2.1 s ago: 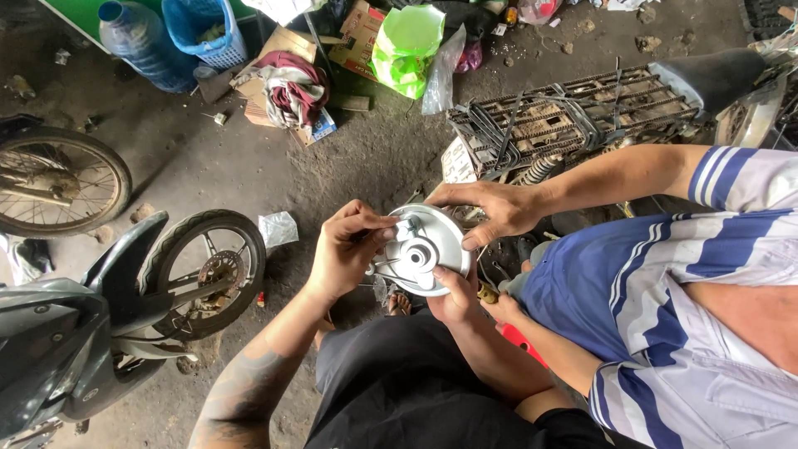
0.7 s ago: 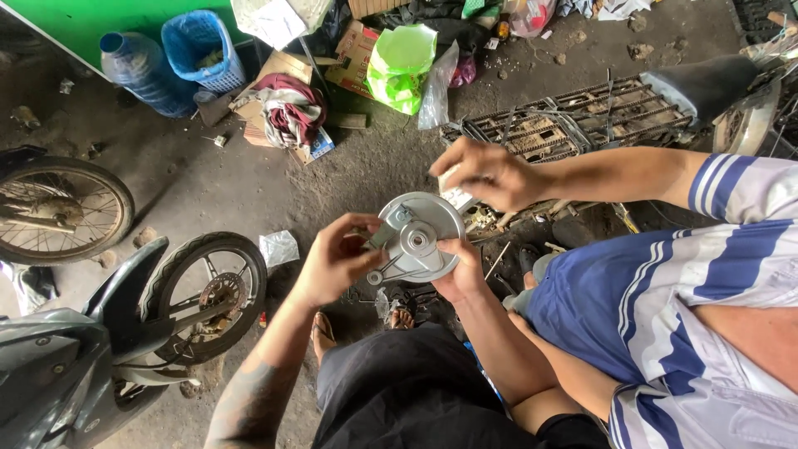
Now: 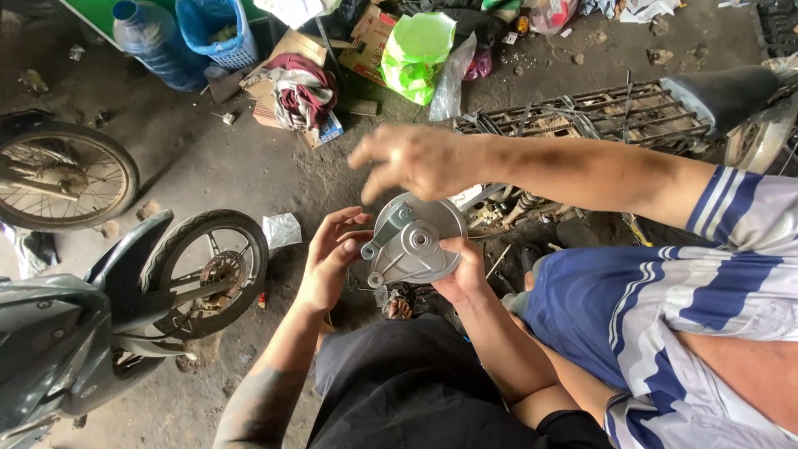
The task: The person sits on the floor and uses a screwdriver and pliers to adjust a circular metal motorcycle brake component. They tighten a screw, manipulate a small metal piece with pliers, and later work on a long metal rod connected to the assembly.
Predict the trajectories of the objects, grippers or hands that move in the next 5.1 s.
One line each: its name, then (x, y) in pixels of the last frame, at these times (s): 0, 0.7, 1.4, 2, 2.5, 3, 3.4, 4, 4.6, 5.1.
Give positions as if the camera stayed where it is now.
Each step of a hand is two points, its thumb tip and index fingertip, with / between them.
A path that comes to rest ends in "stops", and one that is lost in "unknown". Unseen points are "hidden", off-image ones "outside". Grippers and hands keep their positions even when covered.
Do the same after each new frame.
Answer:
round silver brake backing plate: (418, 238) (411, 249) (396, 257) (212, 389) outside outside outside outside outside outside
left hand: (354, 243)/(359, 211) (384, 279)/(372, 234) (353, 284)/(343, 255) (180, 410)/(161, 410) outside outside outside outside outside outside
right hand: (442, 242)/(427, 209) (438, 251)/(420, 222) (408, 262)/(403, 215) (257, 377)/(245, 344) outside outside outside outside outside outside

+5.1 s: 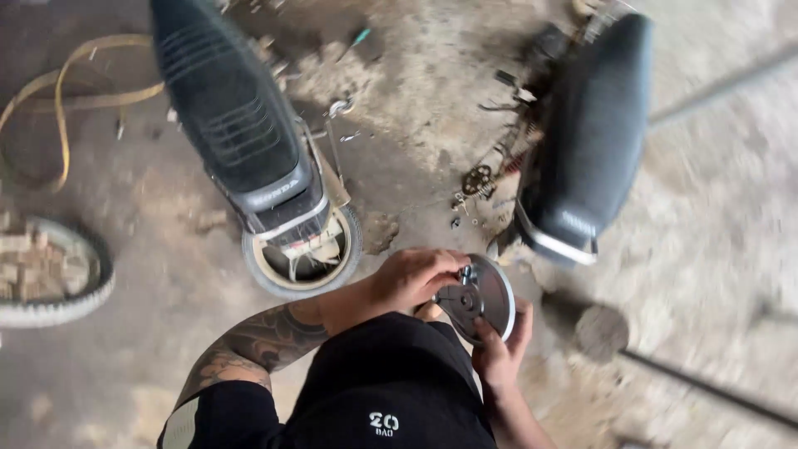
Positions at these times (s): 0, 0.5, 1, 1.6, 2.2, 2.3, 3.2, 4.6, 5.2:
round silver brake backing plate: (478, 299) (444, 70) outside (376, 70) (378, 160) (381, 159) (374, 148) stops
long metal brake rod with bent end: hidden (337, 158) (337, 158) (337, 158) (337, 158) (337, 158) (337, 158) (336, 154) (328, 102)
left hand: (461, 284)/(456, 269) (424, 71)/(410, 47) outside (377, 78)/(378, 89) (383, 165)/(387, 167) (386, 168)/(388, 168) (388, 163)/(390, 169) (335, 155)/(338, 155) (344, 117)/(332, 114)
right hand: (480, 322)/(498, 303) (463, 84)/(457, 63) outside (358, 78)/(362, 78) (373, 154)/(369, 163) (374, 154)/(367, 164) (356, 124)/(353, 132) (329, 86)/(324, 89) (309, 77)/(305, 82)

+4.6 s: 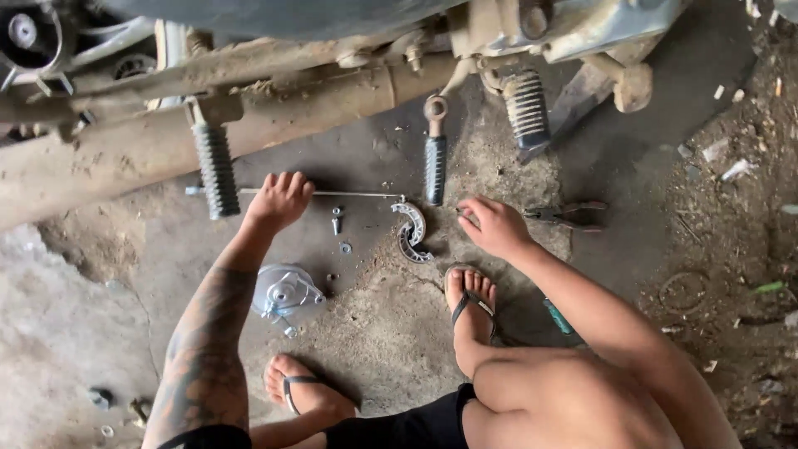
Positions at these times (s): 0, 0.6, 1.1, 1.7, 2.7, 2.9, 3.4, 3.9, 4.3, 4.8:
long metal brake rod with bent end: (299, 192) (354, 245) (363, 267) (354, 290) (372, 278) (364, 281) (254, 296) (158, 341) (202, 333) (199, 332)
pliers with red and black handles: (564, 217) (564, 217) (564, 217) (564, 217) (561, 217) (552, 227) (486, 277) (428, 286) (442, 275) (438, 269)
left hand: (304, 188)/(302, 194) (337, 258)/(350, 231) (353, 285)/(368, 256) (354, 301)/(375, 284) (378, 286)/(388, 281) (365, 291)/(380, 281) (250, 304)/(251, 282) (186, 332)/(190, 319) (204, 335)/(214, 324) (209, 338)/(217, 317)
right hand: (461, 221)/(459, 208) (451, 209)/(441, 192) (457, 216)/(462, 199) (461, 217)/(477, 190) (570, 241)/(578, 232) (552, 241)/(550, 233) (538, 331)/(555, 329) (463, 344)/(446, 324) (478, 331)/(489, 324) (463, 299)/(464, 294)

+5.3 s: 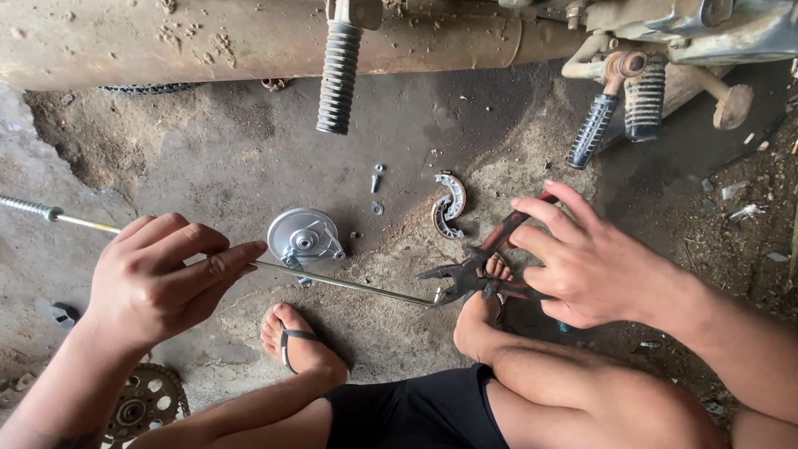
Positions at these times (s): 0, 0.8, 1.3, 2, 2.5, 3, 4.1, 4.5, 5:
long metal brake rod with bent end: (224, 256) (243, 241) (217, 228) (229, 245) (277, 264) (282, 260) (284, 264) (300, 271) (307, 260)
pliers with red and black handles: (486, 268) (478, 306) (494, 276) (524, 247) (467, 352) (456, 356) (458, 328) (463, 290) (477, 250)
left hand: (253, 254)/(262, 244) (273, 252)/(274, 250) (242, 225)/(249, 216) (250, 243)/(262, 237) (284, 284)/(297, 274) (285, 271)/(298, 261) (283, 266)/(297, 266) (298, 271)/(313, 284) (301, 264)/(318, 272)
right hand: (543, 295)/(550, 272) (531, 306)/(532, 284) (531, 305)/(521, 308) (555, 272)/(554, 271) (516, 353)/(515, 343) (488, 345)/(500, 334) (476, 319)/(498, 313) (486, 302)/(508, 316) (502, 302)/(504, 296)

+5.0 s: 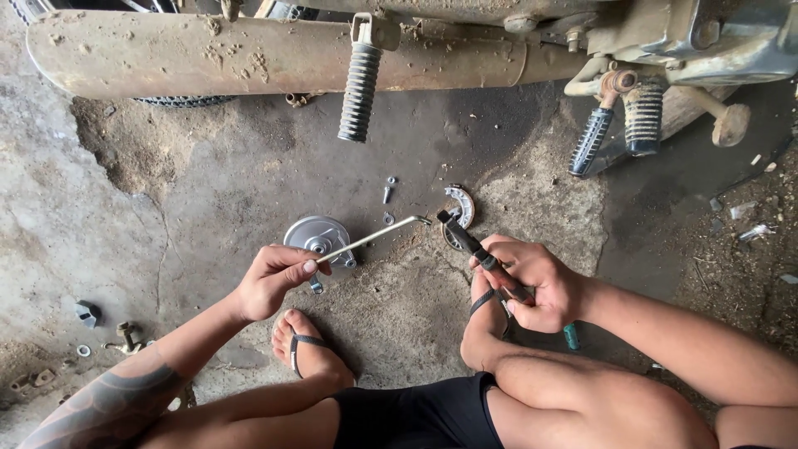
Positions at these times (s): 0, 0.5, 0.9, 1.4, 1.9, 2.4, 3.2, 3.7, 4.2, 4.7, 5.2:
long metal brake rod with bent end: (320, 261) (325, 257) (327, 257) (331, 257) (332, 261) (332, 277) (350, 299) (332, 261) (331, 273) (333, 277) (333, 284)
pliers with red and black handles: (483, 256) (474, 252) (503, 227) (493, 210) (491, 209) (489, 219) (467, 230) (482, 273) (460, 289) stops
left hand: (315, 263)/(330, 273) (319, 261)/(334, 273) (321, 261)/(339, 269) (327, 260)/(346, 266) (326, 268)/(342, 276) (324, 280)/(339, 298) (377, 275)/(393, 264) (366, 240)/(378, 263) (376, 256)/(388, 264) (384, 266)/(390, 278) (391, 270)/(400, 277)
right hand: (505, 304)/(507, 298) (494, 294)/(500, 293) (498, 245)/(530, 255) (500, 232)/(522, 243) (503, 229)/(526, 243) (499, 235)/(514, 244) (488, 252)/(499, 251) (537, 329)/(549, 321) (543, 338)/(498, 339) (536, 337)/(457, 303) (533, 343)/(476, 331)

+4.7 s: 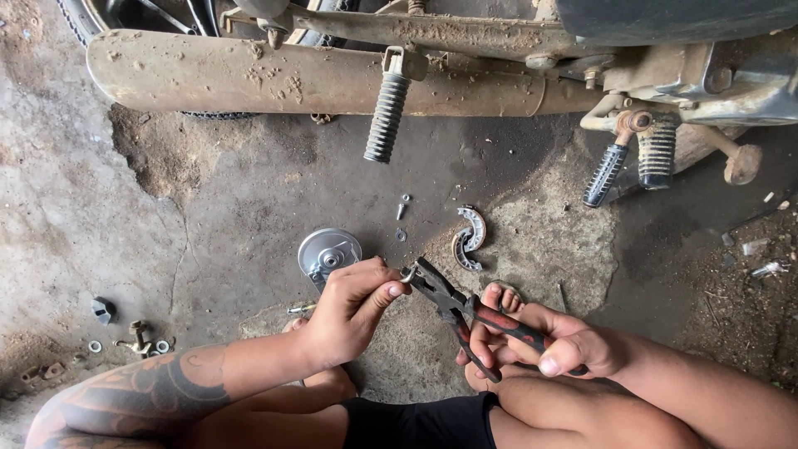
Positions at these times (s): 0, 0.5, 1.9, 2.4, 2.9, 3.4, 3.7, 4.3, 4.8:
long metal brake rod with bent end: (349, 293) (349, 300) (354, 299) (356, 299) (375, 314) (328, 308) (320, 299) (271, 312) (258, 314)
pliers with red and black handles: (470, 313) (468, 312) (470, 311) (470, 308) (472, 311) (482, 310) (486, 301) (469, 295) (463, 291)
left hand: (399, 286)/(404, 297) (405, 290)/(413, 296) (403, 290)/(405, 303) (407, 286)/(409, 303) (427, 306)/(386, 331) (401, 290)/(400, 304) (397, 295)/(408, 290) (400, 296)/(411, 277) (400, 295)/(408, 262)
right hand: (547, 365)/(470, 326) (543, 370)/(486, 355) (543, 374)/(493, 361) (535, 377)/(505, 359) (534, 374)/(474, 356) (541, 372)/(505, 356) (536, 366)/(529, 360) (521, 348)/(526, 340) (495, 324)/(491, 310)

